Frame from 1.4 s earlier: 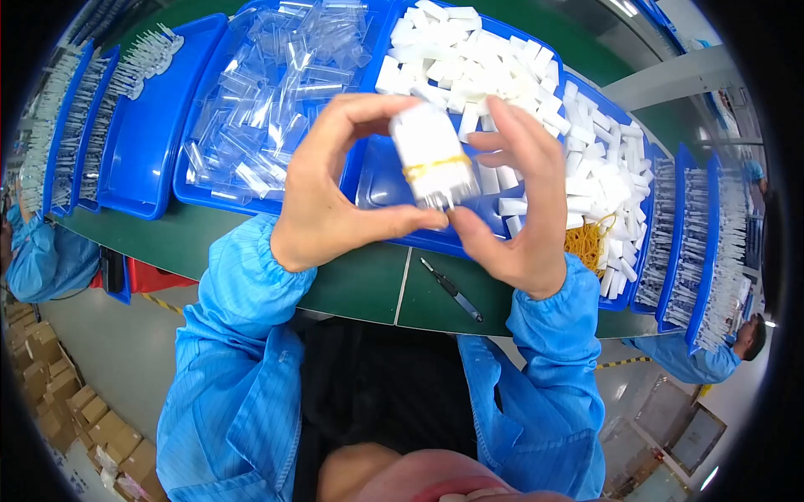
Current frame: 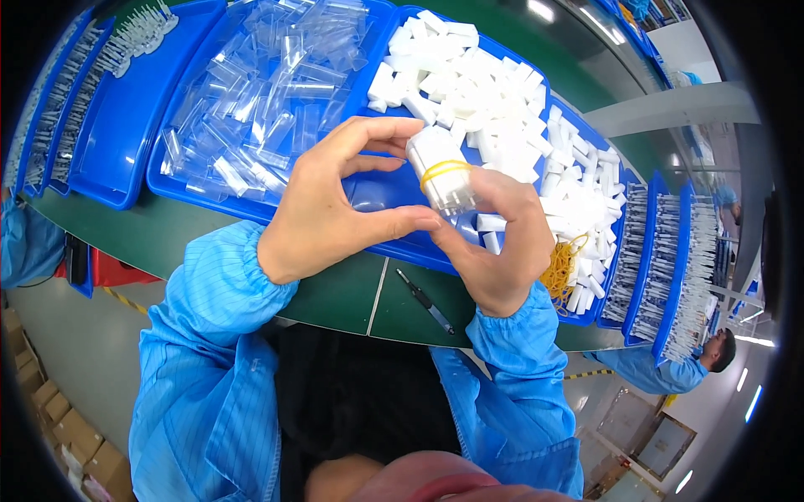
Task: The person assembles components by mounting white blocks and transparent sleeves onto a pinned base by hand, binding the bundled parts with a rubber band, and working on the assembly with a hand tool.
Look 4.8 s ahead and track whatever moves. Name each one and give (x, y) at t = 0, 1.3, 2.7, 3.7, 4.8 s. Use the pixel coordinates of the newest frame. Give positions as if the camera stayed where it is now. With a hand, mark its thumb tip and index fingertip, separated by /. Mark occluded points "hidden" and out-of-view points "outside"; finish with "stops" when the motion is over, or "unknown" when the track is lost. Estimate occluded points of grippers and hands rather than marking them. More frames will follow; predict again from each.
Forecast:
rubber-banded white assembly: (442, 173) (513, 28) outside stops
round base with white pins: hidden hidden (159, 24) (354, 281) (345, 271)
white block: hidden hidden (415, 201) (453, 196) (380, 241)
left hand: (428, 215)/(426, 129) (381, 148)/(395, 119) (165, 35)/(170, 21) (351, 296)/(333, 268) (341, 278)/(322, 260)
right hand: (426, 213)/(476, 174) (517, 25)/(542, 29) (428, 212)/(414, 194) (482, 190)/(467, 162) (497, 231)/(502, 212)

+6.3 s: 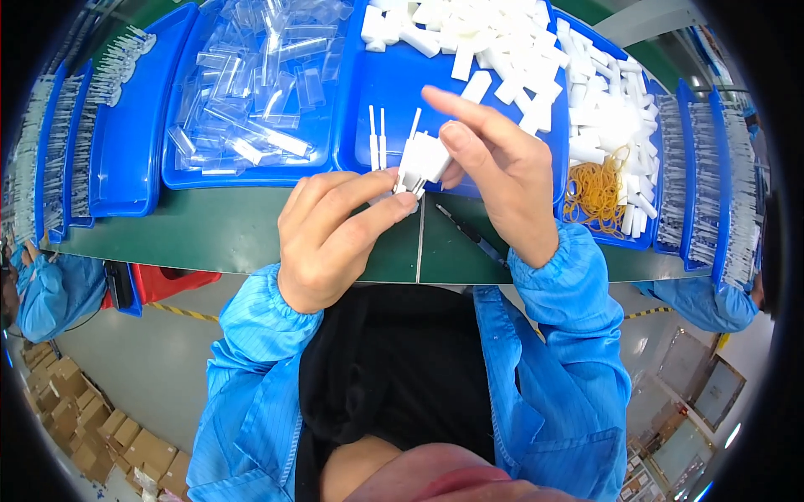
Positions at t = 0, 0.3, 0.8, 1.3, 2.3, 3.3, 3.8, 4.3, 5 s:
round base with white pins: (400, 188) (390, 188) (389, 199) (386, 202) (407, 201) (408, 220) (395, 207) (361, 186) (387, 213)
white block: (412, 158) (411, 154) (428, 192) (435, 197) hidden hidden hidden hidden hidden
white block: (428, 161) (422, 167) (410, 169) (405, 161) hidden hidden hidden hidden hidden
white block: hidden hidden hidden hidden (497, 137) (429, 200) (416, 179) (375, 154) hidden
white block: hidden hidden hidden hidden hidden hidden (482, 120) (436, 141) (424, 149)
left hand: (385, 211)/(405, 194) (380, 203)/(391, 187) (383, 219)/(358, 178) (380, 212)/(356, 173) (390, 214)/(406, 187) (393, 225)/(399, 200) (381, 227)/(399, 208) (350, 202)/(361, 183) (375, 236)/(401, 220)
right hand: (434, 143)/(424, 107) (455, 143)/(434, 102) (456, 166)/(446, 146) (459, 196)/(448, 159) (503, 146)/(492, 119) (454, 181)/(452, 151) (497, 100)/(481, 78) (455, 152)/(448, 138) (427, 123)/(418, 106)

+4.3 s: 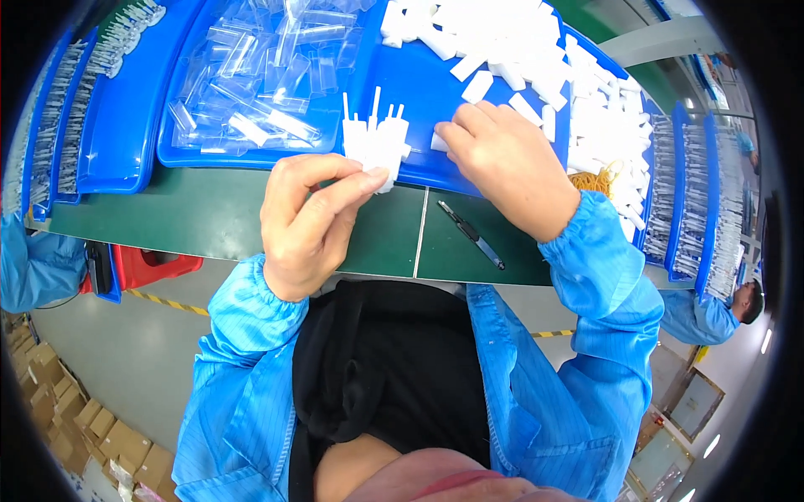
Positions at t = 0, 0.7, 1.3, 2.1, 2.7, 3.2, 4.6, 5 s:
round base with white pins: (373, 176) (397, 204) (393, 200) (395, 189) (407, 211) (405, 207) (389, 210) (264, 198)
white block: (443, 139) (438, 145) (405, 178) (405, 165) hidden hidden hidden hidden
white block: hidden hidden (520, 147) (485, 127) (442, 154) (432, 188) (414, 193) (290, 185)
left hand: (358, 191)/(376, 172) (380, 227)/(412, 212) (385, 206)/(378, 186) (378, 216)/(400, 196) (385, 237)/(416, 219) (384, 233)/(414, 215) (380, 239)/(380, 204) (289, 215)/(252, 178)
right hand: (462, 152)/(457, 137) (449, 119)/(439, 102) (404, 167)/(397, 150) (485, 133)/(484, 114) (447, 134)/(447, 117) (426, 173)/(434, 160) (400, 216)/(398, 171) (301, 135)/(281, 110)

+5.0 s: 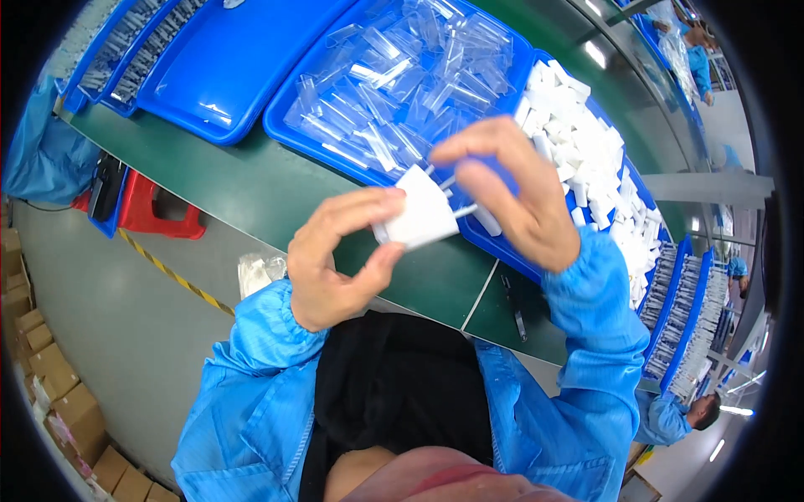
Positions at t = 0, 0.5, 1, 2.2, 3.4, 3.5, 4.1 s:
round base with white pins: (393, 223) (406, 207) (468, 233) (475, 230) (494, 226) (492, 224) (489, 231)
white block: (433, 226) (444, 210) hidden hidden hidden hidden hidden
transparent sleeve: hidden (509, 135) (543, 228) (540, 234) (549, 230) (548, 230) (528, 236)
left hand: (404, 247)/(399, 203) (412, 227)/(409, 179) (460, 252)/(492, 226) (489, 232)/(496, 209) (494, 242)/(499, 200) (492, 239)/(493, 195) (483, 245)/(490, 204)
right hand: (454, 187)/(448, 158) (501, 139)/(507, 106) (545, 230)/(564, 206) (539, 235)/(562, 220) (545, 233)/(565, 218) (545, 234)/(565, 219) (524, 239)/(543, 222)

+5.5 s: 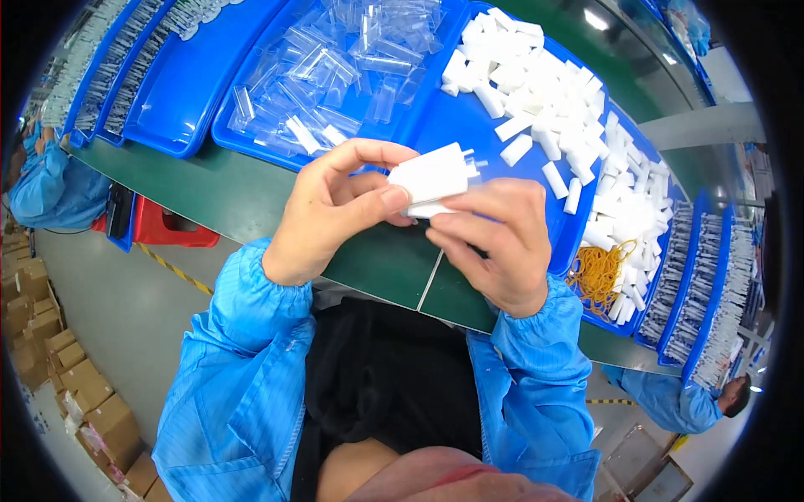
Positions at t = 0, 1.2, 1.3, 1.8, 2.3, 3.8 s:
round base with white pins: (400, 188) (299, 190) (284, 189) (308, 194) (360, 202) (376, 195)
transparent sleeve: (447, 178) (339, 184) (324, 181) (353, 193) hidden hidden
transparent sleeve: hidden hidden hidden (405, 113) (444, 192) (463, 198)
left hand: (407, 190)/(412, 159) (321, 196)/(301, 166) (302, 189)/(285, 163) (333, 202)/(313, 173) (383, 214)/(379, 185) (369, 205)/(369, 169)
right hand: (447, 233)/(445, 224) (401, 130)/(398, 114) (365, 121)/(364, 107) (383, 133)/(398, 92) (421, 200)/(462, 167) (462, 193)/(477, 174)

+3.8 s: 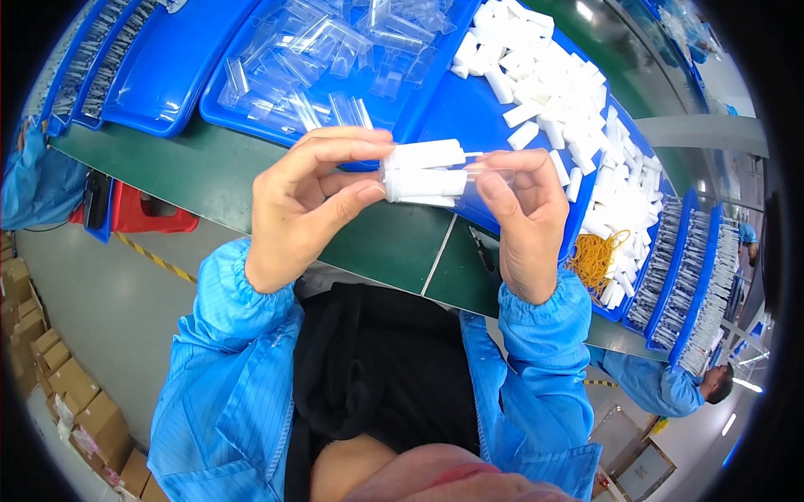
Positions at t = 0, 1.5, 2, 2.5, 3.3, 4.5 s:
round base with white pins: (391, 177) (261, 157) (286, 169) (335, 184) (372, 193) (386, 183)
transparent sleeve: (477, 183) (300, 137) (325, 151) (387, 187) hidden hidden
transparent sleeve: (358, 114) (358, 114) (368, 105) (437, 144) (463, 197) (474, 179)
left hand: (382, 187)/(386, 149) (283, 163)/(264, 144) (302, 170)/(288, 142) (358, 196)/(353, 165) (400, 202)/(402, 179) (392, 190)/(399, 148)
right hand: (478, 178)/(491, 160) (355, 126)/(358, 88) (378, 122)/(369, 82) (431, 147)/(456, 107) (425, 203)/(482, 179) (465, 174)/(481, 161)

